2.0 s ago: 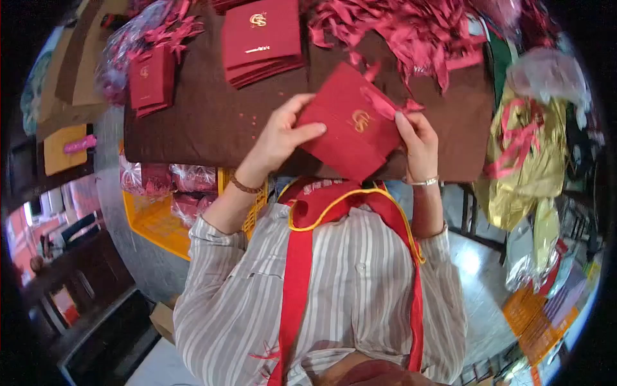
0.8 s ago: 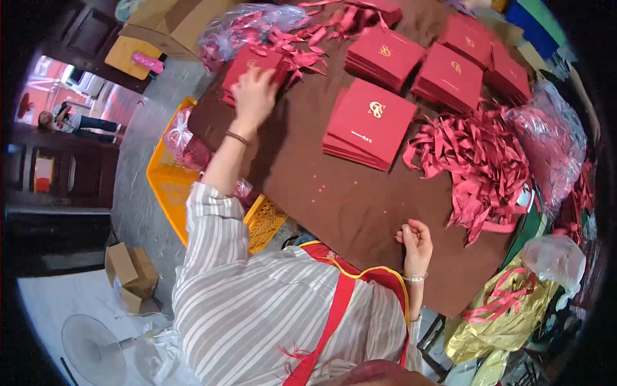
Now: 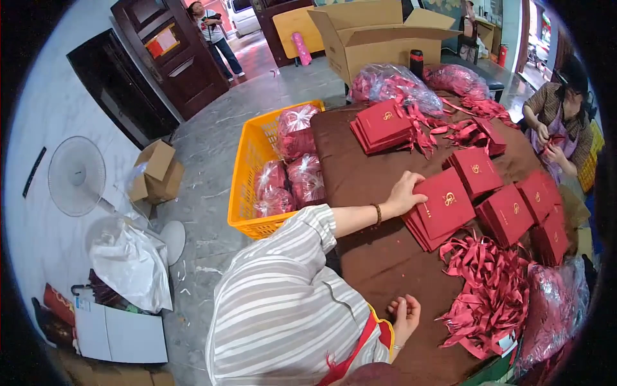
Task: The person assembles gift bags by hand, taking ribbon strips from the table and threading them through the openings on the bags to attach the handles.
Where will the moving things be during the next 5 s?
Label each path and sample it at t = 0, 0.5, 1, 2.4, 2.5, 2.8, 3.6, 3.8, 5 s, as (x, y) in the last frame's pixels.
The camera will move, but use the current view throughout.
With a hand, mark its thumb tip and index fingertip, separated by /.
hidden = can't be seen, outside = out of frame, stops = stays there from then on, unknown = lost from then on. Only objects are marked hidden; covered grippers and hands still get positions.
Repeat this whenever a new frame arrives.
red gift bag with gold logo: (443, 202) (442, 302) (414, 323) (407, 322) (406, 322) (406, 315) (389, 321) stops
pink-red ribbon strip: hidden hidden hidden (435, 241) (431, 243) (411, 253) (412, 253) stops
left hand: (425, 198)/(422, 180) (414, 269)/(420, 260) (401, 285)/(397, 284) (449, 200)/(459, 201) (446, 216)/(456, 219) (405, 294)/(409, 295) (399, 302)/(400, 301) (398, 303)/(401, 301) (399, 309)/(398, 304)
right hand: (403, 301)/(407, 297) (426, 323)/(452, 323) (414, 341)/(431, 336) (414, 333)/(431, 334) (414, 333)/(431, 334) (411, 318)/(430, 318) (403, 316)/(400, 318) (404, 316)/(400, 317) (396, 321)/(400, 311)

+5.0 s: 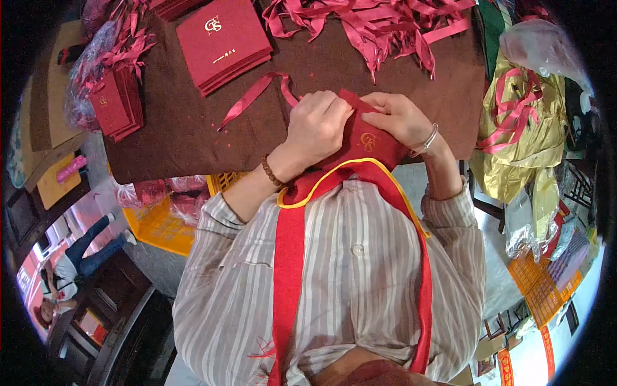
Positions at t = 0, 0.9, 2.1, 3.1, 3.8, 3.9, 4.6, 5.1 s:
red gift bag with gold logo: (361, 137) (358, 142) (345, 149) stops
pink-red ribbon strip: (274, 76) (274, 78) (276, 73) (299, 110) (308, 131) (307, 129) (315, 120) (309, 128)
left hand: (349, 112)/(340, 114) (348, 117)/(339, 118) (344, 106)/(341, 103) (341, 123)/(344, 119) (361, 70)/(357, 74) (355, 66)/(351, 70) (342, 101)/(345, 91) (325, 98)/(327, 90)
right hand: (366, 117)/(354, 106) (363, 118)/(351, 110) (358, 132)/(366, 119) (349, 135)/(354, 122) (354, 133)/(355, 117) (356, 130)/(357, 113) (367, 132)/(374, 115) (375, 141)/(376, 123)

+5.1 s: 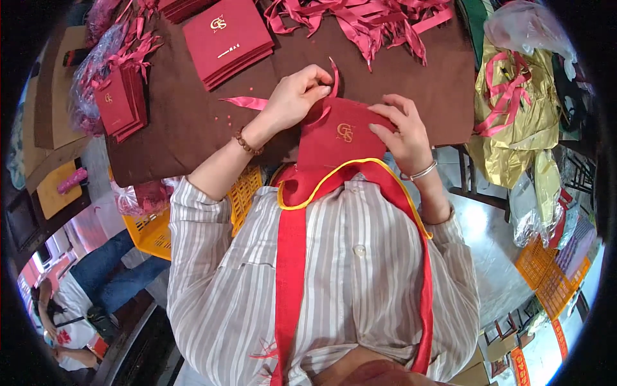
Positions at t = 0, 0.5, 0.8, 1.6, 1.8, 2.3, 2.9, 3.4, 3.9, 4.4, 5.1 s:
red gift bag with gold logo: (342, 136) (343, 137) (344, 132) (334, 119) (331, 120) (334, 124) (332, 126) (331, 126) stops
pink-red ribbon strip: (310, 121) (313, 113) (295, 120) (269, 98) (284, 105) (310, 97) (284, 108) (278, 108) (274, 112) (277, 114) (264, 114)
left hand: (325, 91)/(326, 83) (326, 99)/(326, 76) (279, 130)/(289, 91) (235, 103)/(251, 95) (270, 83)/(291, 72) (336, 115)/(334, 107) (344, 109)/(341, 104) (343, 110)/(339, 108) (348, 112)/(344, 107) (351, 116)/(347, 110) (331, 109)/(327, 108)
right hand: (376, 127)/(375, 109) (378, 130)/(384, 118) (383, 120)/(382, 119) (368, 103)/(367, 101) (367, 104)/(363, 102) (365, 109)/(363, 105) (360, 113)/(357, 108) (360, 116)/(356, 111) (354, 110)/(350, 109) (356, 106)/(349, 111) (350, 113)/(348, 110)

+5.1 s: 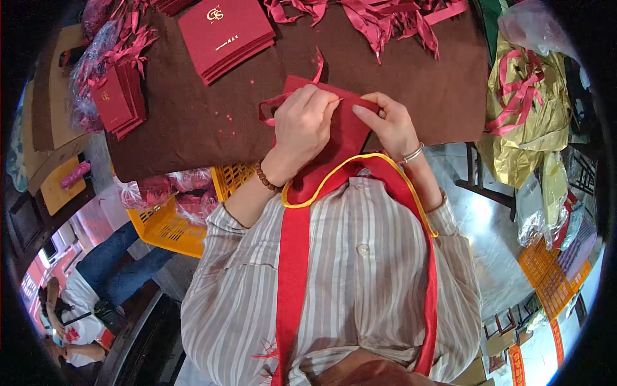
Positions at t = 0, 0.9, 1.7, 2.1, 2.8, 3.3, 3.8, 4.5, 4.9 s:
red gift bag with gold logo: (334, 122) (332, 122) (331, 122) (331, 121) (330, 112) (309, 115) (303, 100) (300, 108) (306, 110)
pink-red ribbon strip: (266, 108) (276, 117) (275, 122) (273, 120) (280, 113) (289, 122) (286, 113) (278, 117) (282, 124)
left hand: (337, 103)/(333, 103) (350, 112)/(341, 113) (345, 104)/(340, 104) (339, 103)/(332, 103) (349, 99)/(340, 101) (351, 117)/(348, 110) (349, 100)/(343, 94) (348, 104)/(343, 97) (346, 110)/(346, 102)

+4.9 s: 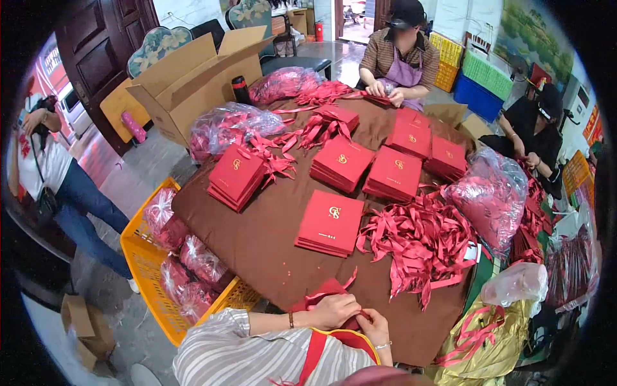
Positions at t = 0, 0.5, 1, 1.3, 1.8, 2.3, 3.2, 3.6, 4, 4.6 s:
red gift bag with gold logo: (328, 300) (329, 296) (327, 302) (337, 304) (335, 313) (338, 309) (334, 305) (336, 301) (340, 307) (326, 321)
pink-red ribbon strip: (312, 298) (315, 292) (313, 301) (311, 287) (315, 297) (318, 294) (316, 293) (319, 290) (317, 293) (305, 327)
left hand: (354, 315)/(357, 310) (356, 308)/(356, 306) (350, 317)/(349, 317) (346, 302)/(347, 296) (355, 310)/(352, 309) (358, 309)/(355, 306) (354, 311)/(354, 307) (355, 311)/(357, 309) (359, 311)/(359, 309) (344, 308)/(338, 308)

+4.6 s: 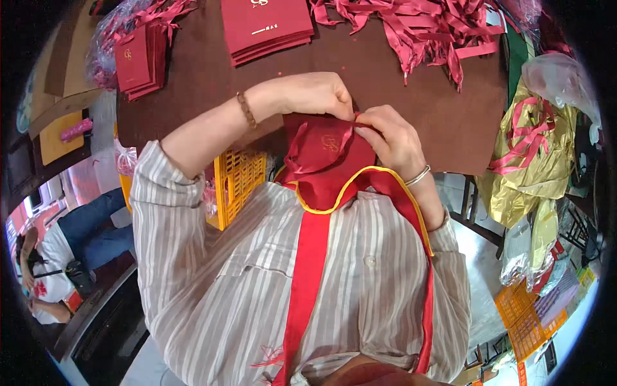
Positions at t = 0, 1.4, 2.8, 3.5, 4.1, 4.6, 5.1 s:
red gift bag with gold logo: (329, 147) (334, 150) (344, 141) (349, 144) (354, 139) (356, 144) (358, 142)
pink-red ribbon strip: (307, 166) (335, 156) (356, 121) (364, 122) (366, 116) (370, 121) (375, 118)
left hand: (345, 118)/(339, 119) (345, 44)/(335, 44) (330, 118)/(332, 86) (331, 120)/(335, 85) (336, 110)/(342, 78) (341, 117)/(347, 85) (346, 114)/(352, 84)
right hand: (362, 130)/(363, 121) (368, 135)/(365, 126) (401, 125)/(400, 103) (410, 125)/(414, 116) (416, 128)/(407, 116) (420, 140)/(414, 131) (419, 139)/(413, 129)

